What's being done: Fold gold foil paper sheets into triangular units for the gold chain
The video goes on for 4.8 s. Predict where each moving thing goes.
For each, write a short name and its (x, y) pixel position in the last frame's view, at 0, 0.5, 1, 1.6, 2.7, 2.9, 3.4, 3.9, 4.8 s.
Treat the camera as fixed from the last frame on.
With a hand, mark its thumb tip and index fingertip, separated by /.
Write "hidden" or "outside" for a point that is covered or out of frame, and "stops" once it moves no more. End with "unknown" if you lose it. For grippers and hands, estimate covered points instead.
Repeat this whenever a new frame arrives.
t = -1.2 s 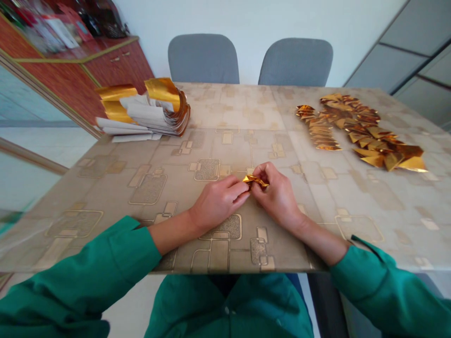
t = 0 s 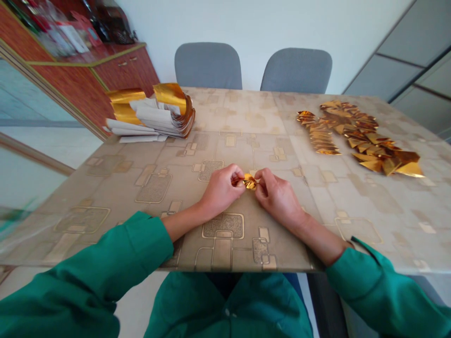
folded gold foil unit: (249, 181) (249, 180) (275, 165) (334, 156) (330, 155) stops
gold foil sheet with white back: (171, 95) (171, 95) (171, 95) (171, 95) (171, 95) (171, 95) (171, 95) (174, 97) (243, 172)
left hand: (239, 184)/(243, 182) (240, 183)/(243, 180) (240, 181)/(243, 173) (239, 182)/(245, 175) (239, 183)/(246, 180) (242, 182)/(248, 180) unknown
right hand: (259, 186)/(254, 183) (261, 184)/(256, 184) (288, 168)/(287, 168) (343, 158)/(340, 156) (335, 158)/(337, 153) (337, 161)/(338, 152) (264, 176)/(255, 172) (261, 175)/(254, 176) (259, 180)/(254, 152)

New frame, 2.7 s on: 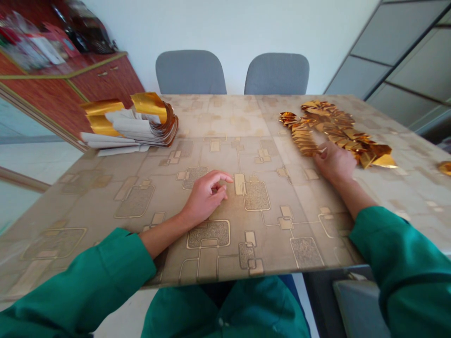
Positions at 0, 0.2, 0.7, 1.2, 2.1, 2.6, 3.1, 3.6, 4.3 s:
gold foil sheet with white back: (149, 105) (149, 105) (149, 105) (153, 106) (224, 178) (234, 183) (237, 194) (239, 212) (239, 200)
right hand: (318, 155)/(319, 151) (320, 159)/(319, 150) (249, 180)/(241, 176) (246, 179)/(239, 180) (241, 184)/(236, 156) (243, 183)/(242, 181) (247, 186)/(251, 198) (259, 208)/(245, 201) (257, 218)/(245, 204)

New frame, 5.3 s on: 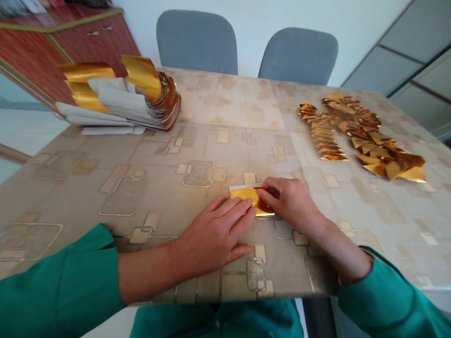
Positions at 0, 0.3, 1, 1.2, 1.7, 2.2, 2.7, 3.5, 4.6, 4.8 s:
left hand: (253, 250)/(256, 212) (253, 251)/(256, 208) (252, 251)/(256, 210) (252, 251)/(256, 213) (252, 248)/(255, 211) (227, 250)/(238, 213) (245, 237)/(254, 215) (241, 230)/(244, 218) (242, 217)/(239, 213) (244, 215)/(241, 211)
right hand: (259, 191)/(269, 201) (259, 188)/(264, 195) (258, 188)/(262, 188) (261, 186)/(262, 176) (268, 222)/(260, 215) (273, 221)/(259, 214) (271, 224)/(260, 215) (269, 209)/(262, 210) (259, 220)/(266, 220) (257, 219)/(263, 215)

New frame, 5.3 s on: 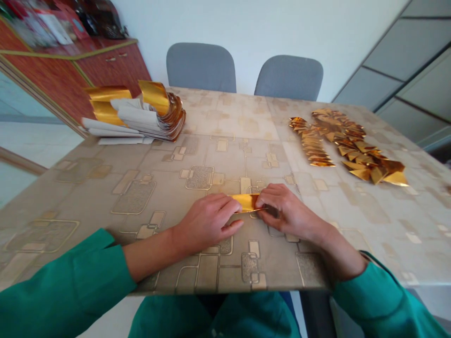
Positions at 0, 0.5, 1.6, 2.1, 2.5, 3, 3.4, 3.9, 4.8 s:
left hand: (239, 214)/(235, 214) (236, 204)/(240, 197) (246, 236)/(247, 208) (244, 238)/(246, 209) (244, 238)/(246, 209) (242, 238)/(246, 210) (240, 238)/(245, 209) (228, 237)/(232, 211) (236, 206)/(238, 197)
right hand: (260, 210)/(260, 213) (256, 201)/(257, 204) (250, 199)/(255, 199) (251, 198)/(254, 198) (251, 197)/(256, 198) (258, 193)/(258, 196) (249, 200)/(251, 199) (260, 200)/(256, 200) (255, 204)/(253, 199)

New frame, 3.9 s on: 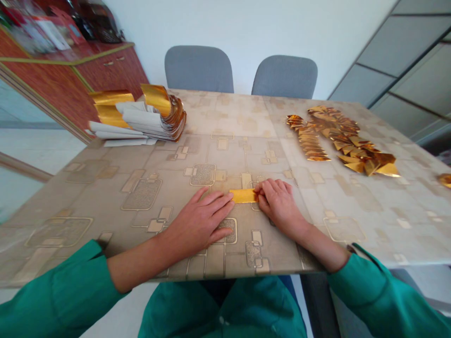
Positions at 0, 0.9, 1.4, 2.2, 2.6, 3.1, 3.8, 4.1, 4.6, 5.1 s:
gold foil sheet with white back: (244, 195) (245, 196) (237, 184) (236, 193) (237, 189) (239, 192) stops
left hand: (232, 229)/(234, 205) (238, 200)/(239, 191) (234, 196)/(237, 186) (234, 193)/(239, 188) (228, 183)/(238, 173) (223, 183)/(231, 177) (231, 200)/(228, 201) (232, 197)/(226, 199) stops
right hand: (261, 194)/(257, 195) (255, 198)/(254, 192) (253, 197)/(252, 199) (249, 198)/(248, 193) (245, 205)/(240, 197) (244, 200)/(244, 202) (249, 200)/(251, 205) (248, 197)/(253, 201) (249, 196)/(252, 198) (249, 193)/(253, 198)

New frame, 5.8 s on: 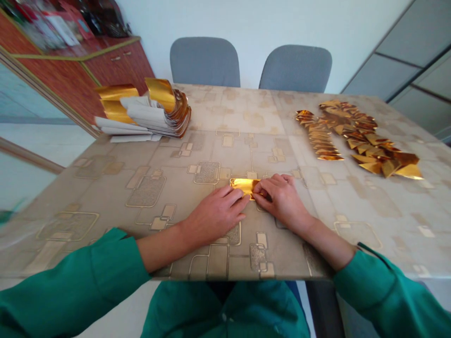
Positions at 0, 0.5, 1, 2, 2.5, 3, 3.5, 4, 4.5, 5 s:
gold foil sheet with white back: (245, 189) (248, 189) (248, 189) (247, 188) (246, 189) (247, 187) (250, 196) (248, 193) (248, 195) (251, 201)
left hand: (245, 216)/(249, 199) (239, 220)/(244, 202) (238, 220)/(243, 202) (235, 210)/(240, 201) (243, 203)/(242, 202) (239, 200)/(242, 188) (243, 206)/(238, 208) (243, 218)/(242, 210) (238, 213)/(231, 217) (240, 208)/(242, 208)
right hand: (256, 192)/(258, 197) (268, 189)/(266, 192) (254, 215)/(249, 201) (258, 211)/(253, 199) (251, 196)/(249, 196) (252, 199)/(251, 194) (257, 191)/(261, 192) (258, 195)/(257, 196) (252, 203)/(252, 205) (264, 201)/(251, 205)

